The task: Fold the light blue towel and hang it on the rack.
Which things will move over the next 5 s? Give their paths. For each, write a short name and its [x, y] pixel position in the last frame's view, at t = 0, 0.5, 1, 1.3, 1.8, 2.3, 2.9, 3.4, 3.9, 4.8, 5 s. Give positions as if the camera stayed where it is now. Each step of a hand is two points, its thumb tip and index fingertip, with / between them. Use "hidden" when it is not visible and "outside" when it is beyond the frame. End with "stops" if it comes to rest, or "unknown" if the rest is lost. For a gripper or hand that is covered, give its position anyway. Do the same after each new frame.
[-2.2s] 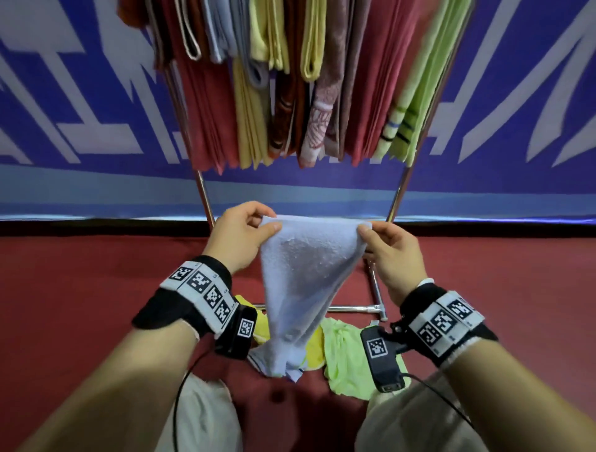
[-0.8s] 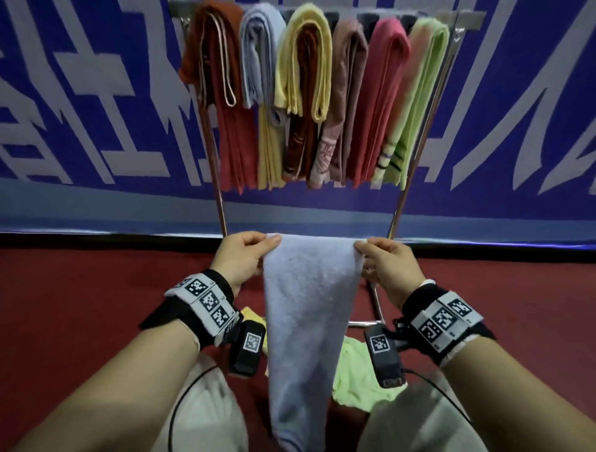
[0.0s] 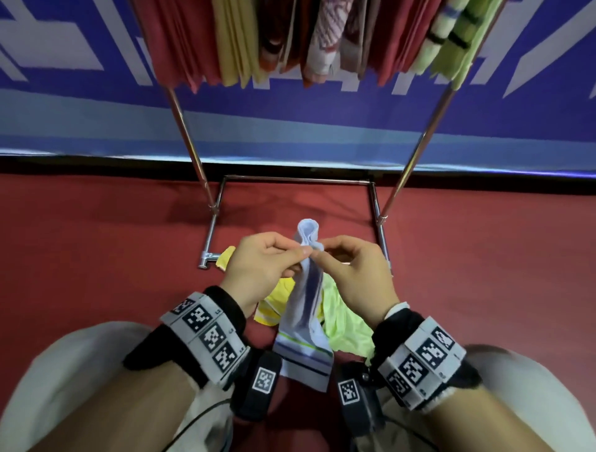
light blue towel with stripes: [304, 308] [300, 308] [306, 300] [307, 303] [310, 308] [317, 339] [315, 427] [323, 306] [320, 269] [338, 267] [327, 271]
left hand: [307, 249]/[300, 253] [304, 251]/[300, 255] [304, 261]/[296, 230] [315, 268]/[311, 232] [308, 240]/[312, 238] [360, 61]/[337, 90] unknown
right hand: [314, 253]/[314, 253] [301, 268]/[306, 262] [314, 259]/[315, 252] [322, 257]/[324, 247] [340, 247]/[341, 236] [436, 101]/[429, 76] unknown

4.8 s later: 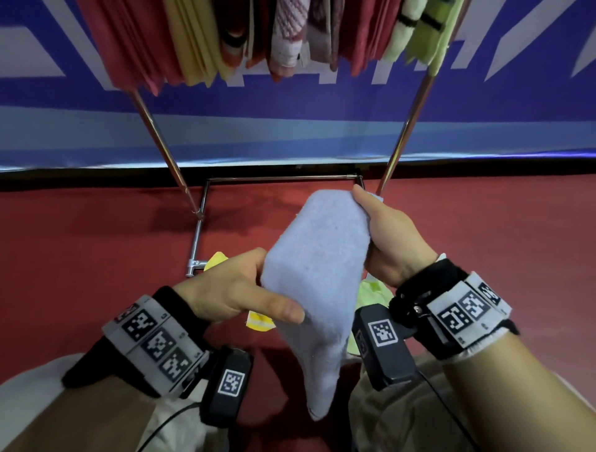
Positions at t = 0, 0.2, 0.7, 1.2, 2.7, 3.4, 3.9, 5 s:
light blue towel with stripes: [319, 275] [307, 280] [273, 253] [283, 278] [300, 251] [306, 259] [303, 255] [272, 257]
left hand: [297, 314]/[313, 296] [303, 295]/[312, 264] [267, 218]/[281, 212] [279, 235]/[299, 226] [286, 223]/[290, 219] [295, 256]/[280, 184] [312, 278]/[308, 244] [280, 244]/[285, 226]
right hand: [353, 187]/[335, 199] [347, 197]/[319, 217] [310, 201]/[267, 249] [291, 218]/[279, 240] [299, 223]/[296, 244] [328, 198]/[299, 222] [388, 165]/[308, 193] [366, 176]/[330, 207]

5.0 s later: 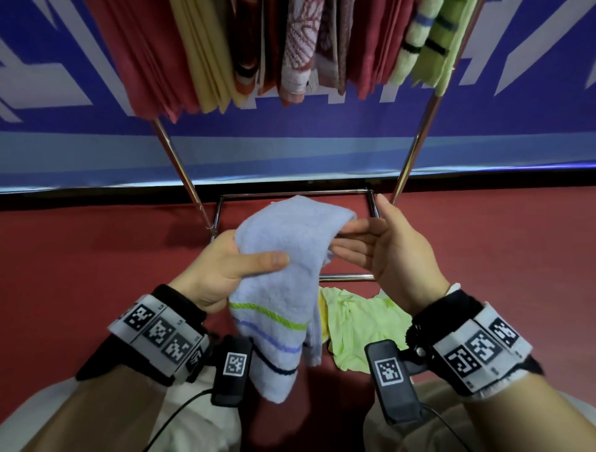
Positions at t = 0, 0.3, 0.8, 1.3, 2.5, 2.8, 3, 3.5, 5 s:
light blue towel with stripes: [282, 278] [278, 276] [287, 273] [302, 268] [297, 246] [282, 266] [283, 262] [313, 169] outside
left hand: [289, 266]/[294, 247] [278, 242]/[286, 239] [287, 246]/[296, 244] [289, 245]/[295, 241] [295, 239]/[275, 183] [288, 293]/[308, 233] [307, 357]/[324, 252] [333, 343]/[345, 266] unknown
right hand: [374, 196]/[338, 227] [322, 224]/[307, 258] [288, 267]/[299, 277] [317, 237]/[321, 257] [359, 184]/[296, 199] [443, 115]/[269, 183] unknown

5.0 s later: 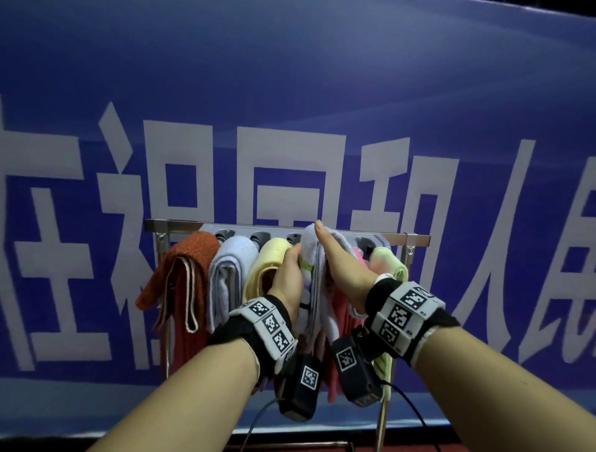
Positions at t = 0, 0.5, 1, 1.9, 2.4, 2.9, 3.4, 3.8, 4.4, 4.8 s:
light blue towel with stripes: [314, 266] [307, 270] [307, 270] [303, 258] [311, 250] [315, 252] [318, 259] [328, 264] [325, 269] [320, 268]
left hand: [304, 243]/[334, 259] [289, 249]/[317, 258] [286, 245]/[317, 254] [289, 239]/[319, 250] [305, 269]/[307, 261] [297, 269]/[290, 260] [304, 246]/[330, 277] [303, 236]/[324, 239] [303, 270]/[326, 285] [296, 279]/[303, 280]
right hand: [311, 221]/[303, 240] [318, 225]/[301, 249] [308, 216]/[297, 242] [308, 217]/[288, 232] [327, 221]/[299, 263] [323, 240]/[311, 263] [334, 252]/[318, 299] [377, 251]/[341, 273] [356, 271]/[324, 278] [348, 273]/[319, 291]

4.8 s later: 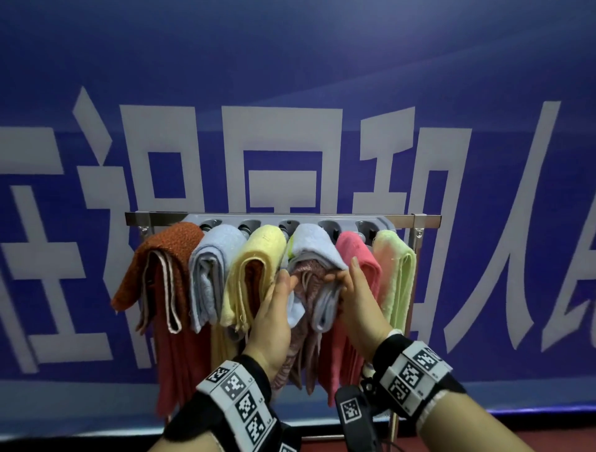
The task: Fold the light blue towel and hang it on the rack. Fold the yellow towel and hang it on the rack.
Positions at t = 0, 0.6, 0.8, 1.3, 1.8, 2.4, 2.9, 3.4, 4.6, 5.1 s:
light blue towel with stripes: [313, 256] [313, 257] [312, 256] [316, 320] stops
left hand: [283, 269]/[296, 270] [301, 291]/[297, 289] [304, 286]/[298, 296] [278, 283]/[297, 305] [283, 298]/[302, 297] [300, 420]/[311, 427] outside outside outside outside
right hand: [346, 260]/[313, 282] [343, 267]/[315, 277] [343, 265]/[320, 275] [356, 267]/[346, 289] [357, 309]/[335, 309] outside outside outside outside outside

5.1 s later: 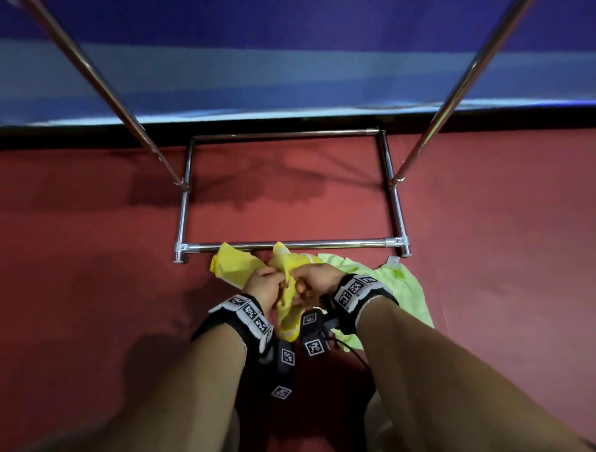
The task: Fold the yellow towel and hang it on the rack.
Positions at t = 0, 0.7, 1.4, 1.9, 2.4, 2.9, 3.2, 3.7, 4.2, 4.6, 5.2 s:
yellow towel with white pattern: [282, 280] [319, 343] outside hidden outside outside outside outside [287, 418] [290, 419] [298, 411]
left hand: [290, 279]/[290, 280] [297, 248]/[318, 252] [415, 417]/[372, 374] unknown
right hand: [289, 277]/[295, 284] [297, 262]/[330, 296] unknown

